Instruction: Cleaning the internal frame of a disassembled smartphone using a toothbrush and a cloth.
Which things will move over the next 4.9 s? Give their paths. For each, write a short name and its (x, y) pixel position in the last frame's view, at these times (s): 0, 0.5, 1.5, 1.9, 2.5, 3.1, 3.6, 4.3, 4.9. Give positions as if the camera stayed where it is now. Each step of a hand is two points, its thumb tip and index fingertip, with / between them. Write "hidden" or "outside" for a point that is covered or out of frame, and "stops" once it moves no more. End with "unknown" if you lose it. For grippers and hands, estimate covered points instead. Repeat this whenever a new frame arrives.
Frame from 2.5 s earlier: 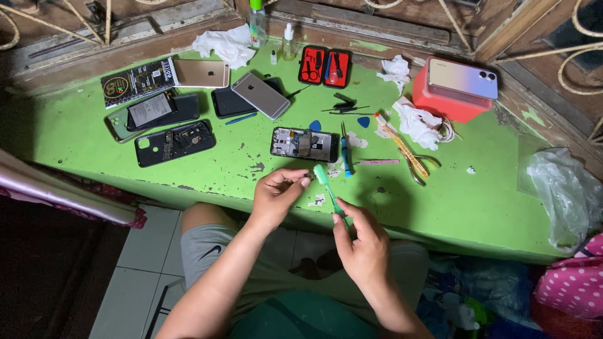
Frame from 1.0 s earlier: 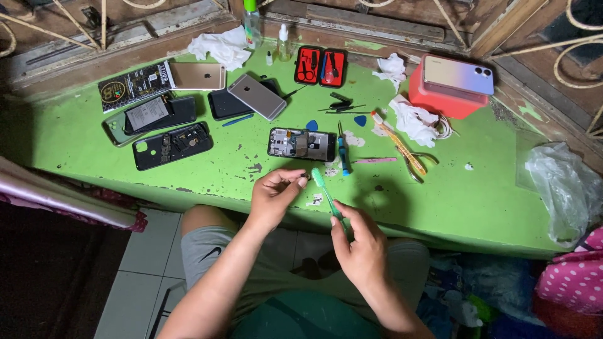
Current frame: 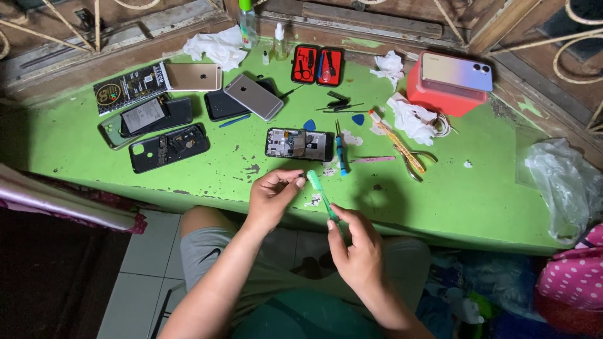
green toothbrush: (327, 202) (329, 203) (331, 203) (329, 201) (336, 196) (386, 162) (378, 167) stops
crumpled white tissue: (414, 120) (414, 120) (414, 120) (414, 120) (414, 120) (414, 120) (414, 120) (362, 206) (334, 205)
right hand: (332, 225)/(334, 209) (332, 223)/(332, 207) (336, 223)/(337, 206) (334, 222)/(335, 206) (341, 214)/(342, 197) (389, 171)/(384, 160) (424, 142)/(440, 127) (358, 178)/(365, 171) (328, 179)/(328, 174)

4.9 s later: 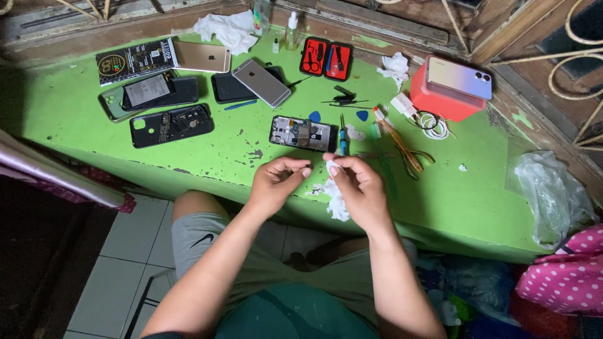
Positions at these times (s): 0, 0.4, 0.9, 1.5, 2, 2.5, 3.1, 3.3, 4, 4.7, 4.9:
crumpled white tissue: (335, 196) (347, 203) (344, 207) (349, 203) (343, 203) (330, 190) (322, 184) (319, 182) stops
right hand: (332, 169)/(332, 164) (338, 183)/(351, 178) (336, 180)/(335, 172) (356, 172)/(349, 163) (338, 184)/(343, 178) (327, 174)/(327, 166) (328, 172)/(321, 168) (328, 173)/(317, 170) (329, 175)/(316, 171) (326, 176)/(314, 172) (323, 176)/(314, 173)

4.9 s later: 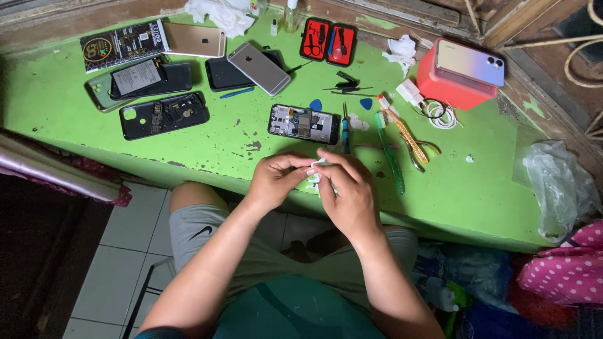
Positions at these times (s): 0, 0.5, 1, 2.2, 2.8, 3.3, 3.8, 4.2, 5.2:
crumpled white tissue: (317, 179) (317, 181) (316, 180) (322, 179) (321, 180) (321, 182) (318, 182) (317, 182) (312, 192)

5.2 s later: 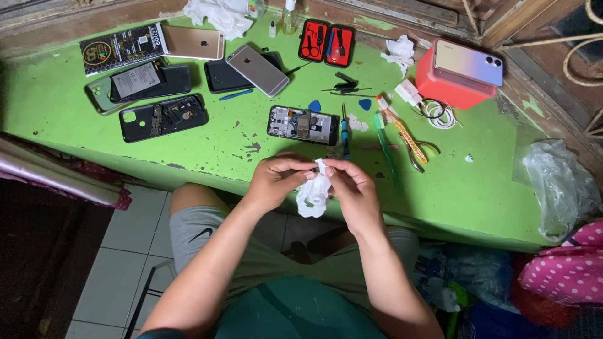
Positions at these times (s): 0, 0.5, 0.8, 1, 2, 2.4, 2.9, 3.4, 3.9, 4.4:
crumpled white tissue: (313, 193) (308, 193) (307, 193) (307, 193) (310, 192) (308, 194) (311, 188) (310, 191) (311, 192) (337, 192)
tiny black phone component: (315, 169) (314, 170) (314, 170) hidden hidden hidden (314, 169) (316, 171) (303, 161) (290, 151)
left hand: (315, 175)/(315, 164) (315, 175)/(315, 164) (315, 176)/(315, 166) (315, 176)/(315, 165) (316, 177)/(316, 168) (317, 177)/(316, 169) (316, 174)/(314, 165) (317, 177)/(316, 169) (318, 177)/(316, 169) (290, 156)/(288, 147)
right hand: (326, 169)/(323, 161) (329, 171)/(323, 162) (323, 169)/(323, 161) (320, 169)/(322, 162) (322, 171)/(325, 165) (324, 172)/(325, 167) (327, 170)/(327, 159) (323, 173)/(332, 159) (324, 172)/(331, 159) (356, 175)/(362, 161)

